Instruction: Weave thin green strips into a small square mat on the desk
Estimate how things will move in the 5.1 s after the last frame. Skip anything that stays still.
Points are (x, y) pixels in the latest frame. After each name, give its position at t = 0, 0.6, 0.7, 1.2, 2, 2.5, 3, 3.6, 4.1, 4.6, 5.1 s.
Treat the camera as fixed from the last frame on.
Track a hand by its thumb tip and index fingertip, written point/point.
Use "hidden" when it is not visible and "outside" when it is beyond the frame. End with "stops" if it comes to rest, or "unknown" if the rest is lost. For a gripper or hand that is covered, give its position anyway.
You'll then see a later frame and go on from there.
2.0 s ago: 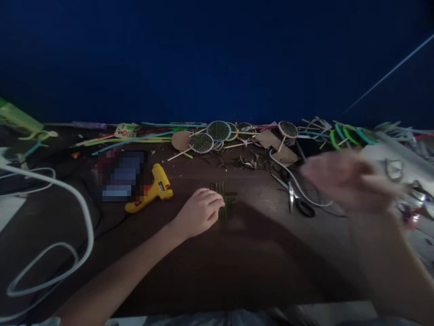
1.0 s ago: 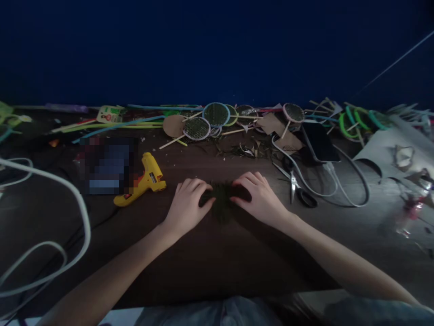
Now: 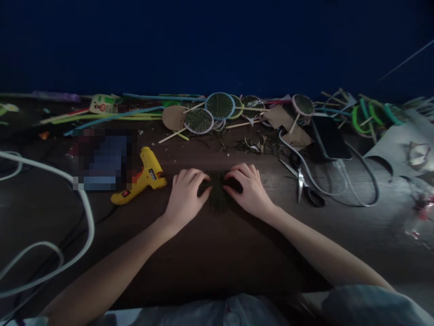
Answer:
right hand: (226, 185)/(226, 181) (226, 185)/(223, 181) (226, 185)/(224, 181) (227, 185)/(224, 180) (225, 190)/(218, 188) (224, 190)/(215, 187) (224, 188)/(217, 186) (225, 188)/(216, 186) (222, 189)/(214, 188) (226, 188)/(217, 185) (229, 186)/(228, 181)

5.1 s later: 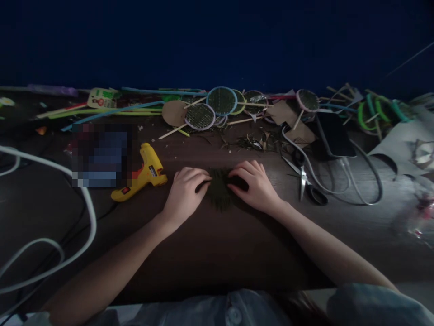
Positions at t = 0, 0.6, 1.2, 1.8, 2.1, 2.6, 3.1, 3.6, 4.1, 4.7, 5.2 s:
right hand: (231, 183)/(230, 179) (231, 183)/(230, 178) (227, 183)/(224, 182) (223, 185)/(220, 182) (223, 184)/(220, 181) (223, 185)/(220, 181) (224, 185)/(221, 181) (224, 185)/(221, 180) (228, 181)/(226, 177) (226, 181)/(222, 178) (226, 181)/(219, 179)

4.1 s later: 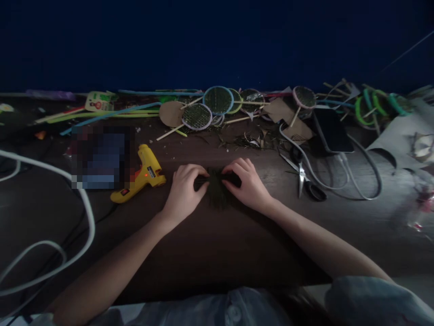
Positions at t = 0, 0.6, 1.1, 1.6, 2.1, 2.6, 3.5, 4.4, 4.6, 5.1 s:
left hand: (205, 183)/(207, 178) (207, 182)/(209, 180) (207, 183)/(209, 180) (208, 185)/(208, 186) (208, 194)/(208, 194) (207, 193)/(207, 194) (218, 199)/(209, 193) (206, 184)/(209, 190) (217, 198)/(221, 194) (219, 200)/(226, 191)
right hand: (226, 180)/(224, 176) (224, 180)/(220, 177) (224, 180)/(217, 178) (227, 180)/(224, 180) (232, 195)/(228, 194) (231, 194)/(228, 194) (235, 191)/(234, 189) (234, 181)/(234, 178) (239, 177)/(236, 178) (234, 183)/(230, 175)

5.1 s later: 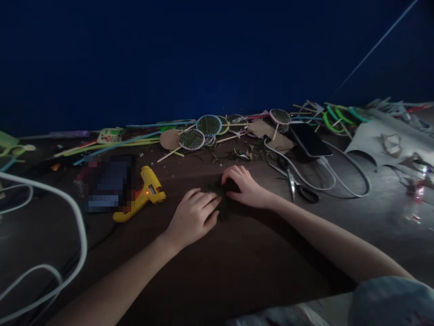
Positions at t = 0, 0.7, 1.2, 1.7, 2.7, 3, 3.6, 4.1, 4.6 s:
left hand: (217, 209)/(223, 200) (217, 208)/(224, 201) (217, 209)/(224, 202) (217, 211)/(224, 204) (200, 197)/(205, 194) (203, 196)/(206, 195) (204, 197)/(209, 194) stops
right hand: (231, 193)/(225, 186) (229, 194)/(226, 189) (233, 197)/(226, 190) (233, 192)/(228, 187) (238, 183)/(232, 185) (235, 183)/(230, 187) (223, 198)/(221, 191) (222, 198)/(217, 192) (222, 198)/(217, 193)

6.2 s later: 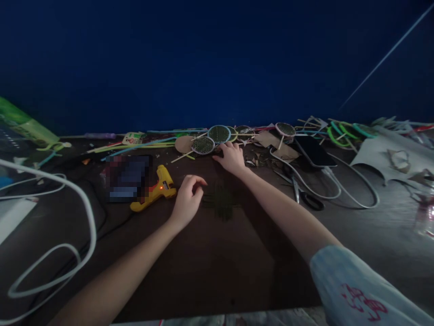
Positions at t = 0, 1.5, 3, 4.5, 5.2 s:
blue-rimmed miniature woven racket: (219, 134) (219, 134) (211, 120) (220, 126) (217, 134)
white-rimmed miniature woven racket: (203, 145) (203, 145) (194, 125) (195, 132) (196, 137)
right hand: (213, 157)/(218, 151) (206, 150)/(194, 149) (212, 123)/(210, 122) (222, 144)/(211, 142) (219, 149)/(217, 150)

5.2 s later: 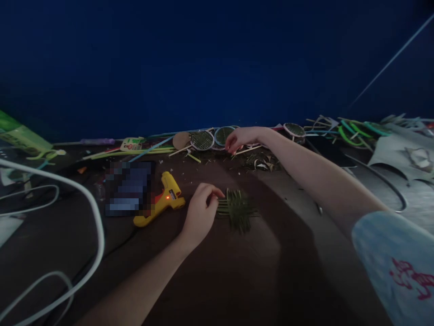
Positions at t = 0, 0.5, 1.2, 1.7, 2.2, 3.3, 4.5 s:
left hand: (213, 198)/(222, 199) (212, 197)/(222, 197) (212, 197)/(222, 197) (212, 198)/(221, 197) (210, 189)/(218, 186) (227, 158)/(232, 160) (231, 159)/(234, 156)
right hand: (229, 152)/(225, 152) (247, 152)/(244, 149) (249, 142)/(245, 137) (258, 147)/(247, 139) (260, 137)/(256, 128) (253, 131)/(248, 125) (245, 144)/(240, 145)

